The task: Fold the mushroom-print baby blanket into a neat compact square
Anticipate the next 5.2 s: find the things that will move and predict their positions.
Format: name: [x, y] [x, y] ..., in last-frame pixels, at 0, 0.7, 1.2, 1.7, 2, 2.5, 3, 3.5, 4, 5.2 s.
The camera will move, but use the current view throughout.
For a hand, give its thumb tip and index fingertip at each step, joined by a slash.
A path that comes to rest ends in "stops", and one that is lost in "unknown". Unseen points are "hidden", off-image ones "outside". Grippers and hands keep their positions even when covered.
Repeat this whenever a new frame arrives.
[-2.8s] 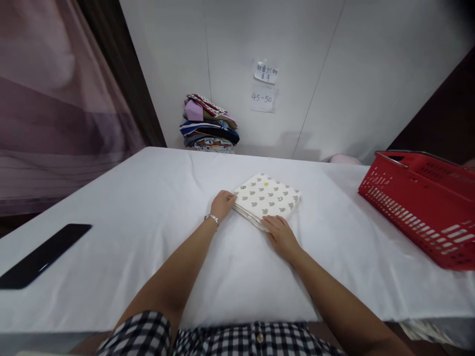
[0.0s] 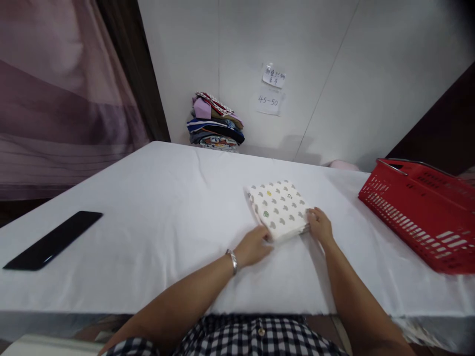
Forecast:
left hand: [271, 249]/[273, 242] [248, 203]/[250, 193] [246, 195]/[252, 192] [247, 195]/[252, 188] [266, 207]/[270, 199] [273, 213]/[272, 204] [278, 227]/[277, 214] stops
right hand: [308, 213]/[306, 209] [276, 243]/[271, 228] [276, 242]/[270, 229] [275, 243]/[269, 229] [274, 243]/[268, 228] [275, 247]/[270, 231] [282, 246]/[273, 237] [298, 215]/[298, 210] [277, 191]/[279, 184] [286, 197]/[288, 190]

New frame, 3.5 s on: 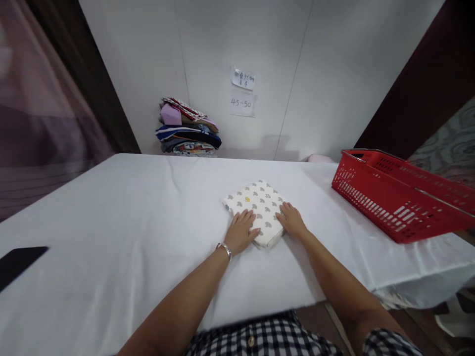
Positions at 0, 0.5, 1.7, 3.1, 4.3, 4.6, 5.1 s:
left hand: [259, 230]/[258, 216] [259, 230]/[259, 216] [259, 230]/[258, 216] [237, 227]/[238, 221] [237, 226]/[236, 223] [235, 226]/[236, 223] [229, 225]/[230, 226]
right hand: [278, 214]/[278, 209] [256, 193]/[258, 185] [266, 197]/[267, 190] [283, 228]/[280, 223] [284, 229]/[281, 222] [282, 228]/[280, 221] [286, 227]/[280, 224]

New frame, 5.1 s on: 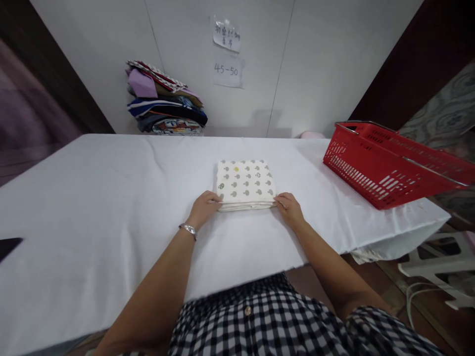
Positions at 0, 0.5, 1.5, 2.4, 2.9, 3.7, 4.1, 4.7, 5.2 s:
left hand: [220, 203]/[221, 204] [225, 207]/[223, 204] [219, 207]/[219, 206] [222, 202]/[217, 208] [222, 202]/[224, 203] [230, 205]/[230, 210] [229, 204]/[228, 210] [222, 196]/[218, 192] [237, 210]/[240, 206]
right hand: [277, 202]/[272, 200] [276, 204]/[272, 199] [276, 203]/[272, 201] [268, 208]/[263, 197] [251, 211]/[244, 204] [214, 181]/[214, 174] [239, 204]/[235, 194] [270, 196]/[273, 185] [263, 189]/[262, 181]

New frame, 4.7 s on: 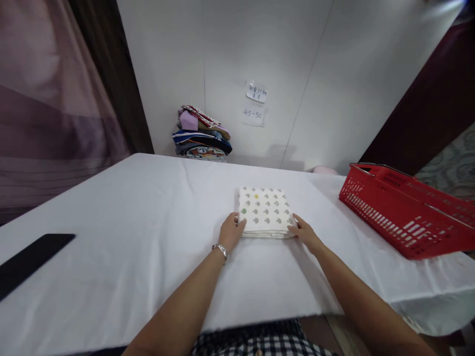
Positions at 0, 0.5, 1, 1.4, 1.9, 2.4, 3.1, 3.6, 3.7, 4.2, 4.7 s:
left hand: [245, 220]/[240, 215] [258, 236]/[260, 232] [236, 216]/[237, 209] [236, 205]/[239, 196] [228, 233]/[230, 230] [246, 225]/[252, 216] [250, 226]/[250, 216] [259, 207]/[253, 197] [256, 205]/[250, 196] unknown
right hand: [289, 226]/[292, 215] [283, 218]/[282, 210] [271, 245]/[264, 231] [270, 245]/[262, 230] [290, 247]/[279, 236] [289, 248]/[279, 236] [270, 210]/[275, 201] stops

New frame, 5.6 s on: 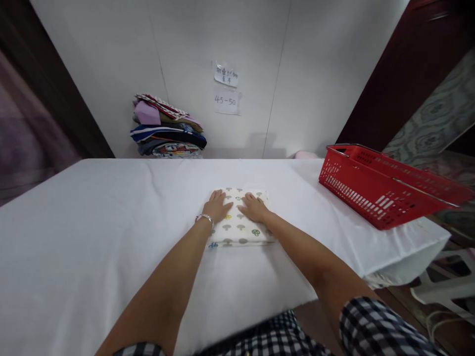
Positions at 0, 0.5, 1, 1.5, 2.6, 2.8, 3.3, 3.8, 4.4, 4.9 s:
cream mushroom-print baby blanket: [240, 217] [241, 217] [235, 212] [229, 213] stops
left hand: [231, 203]/[226, 194] [223, 216]/[210, 207] [209, 207]/[204, 200] [252, 241]/[254, 228] [244, 240]/[252, 230] [249, 243]/[252, 230] [257, 249]/[261, 231] stops
right hand: [239, 208]/[241, 201] [267, 224]/[270, 212] [257, 223]/[261, 212] [263, 223]/[262, 215] [256, 241]/[258, 241] [257, 239]/[258, 243] [268, 207]/[266, 205] [263, 197]/[259, 191] [266, 197]/[262, 194] [265, 195]/[261, 195]

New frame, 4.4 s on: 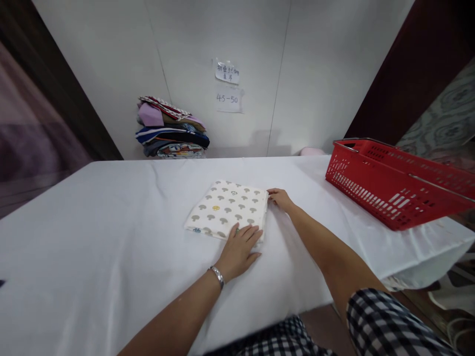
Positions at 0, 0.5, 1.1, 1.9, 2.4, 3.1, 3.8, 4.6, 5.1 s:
cream mushroom-print baby blanket: [229, 211] [230, 210] [229, 213] [238, 215] [238, 219] [239, 222] [239, 221] [245, 219] [246, 219]
left hand: [259, 253]/[265, 233] [259, 254]/[265, 233] [251, 249]/[257, 232] [213, 248]/[217, 234] [238, 234]/[233, 220] [229, 210]/[221, 201] [219, 207]/[208, 199] [213, 219]/[205, 223] [213, 227]/[208, 237]
right hand: [269, 196]/[266, 193] [268, 194]/[264, 193] [254, 217]/[250, 209] [277, 228]/[265, 223] [248, 238]/[245, 221] [246, 201]/[249, 191] [254, 200]/[254, 190] [275, 197]/[275, 184] [239, 244]/[238, 226]

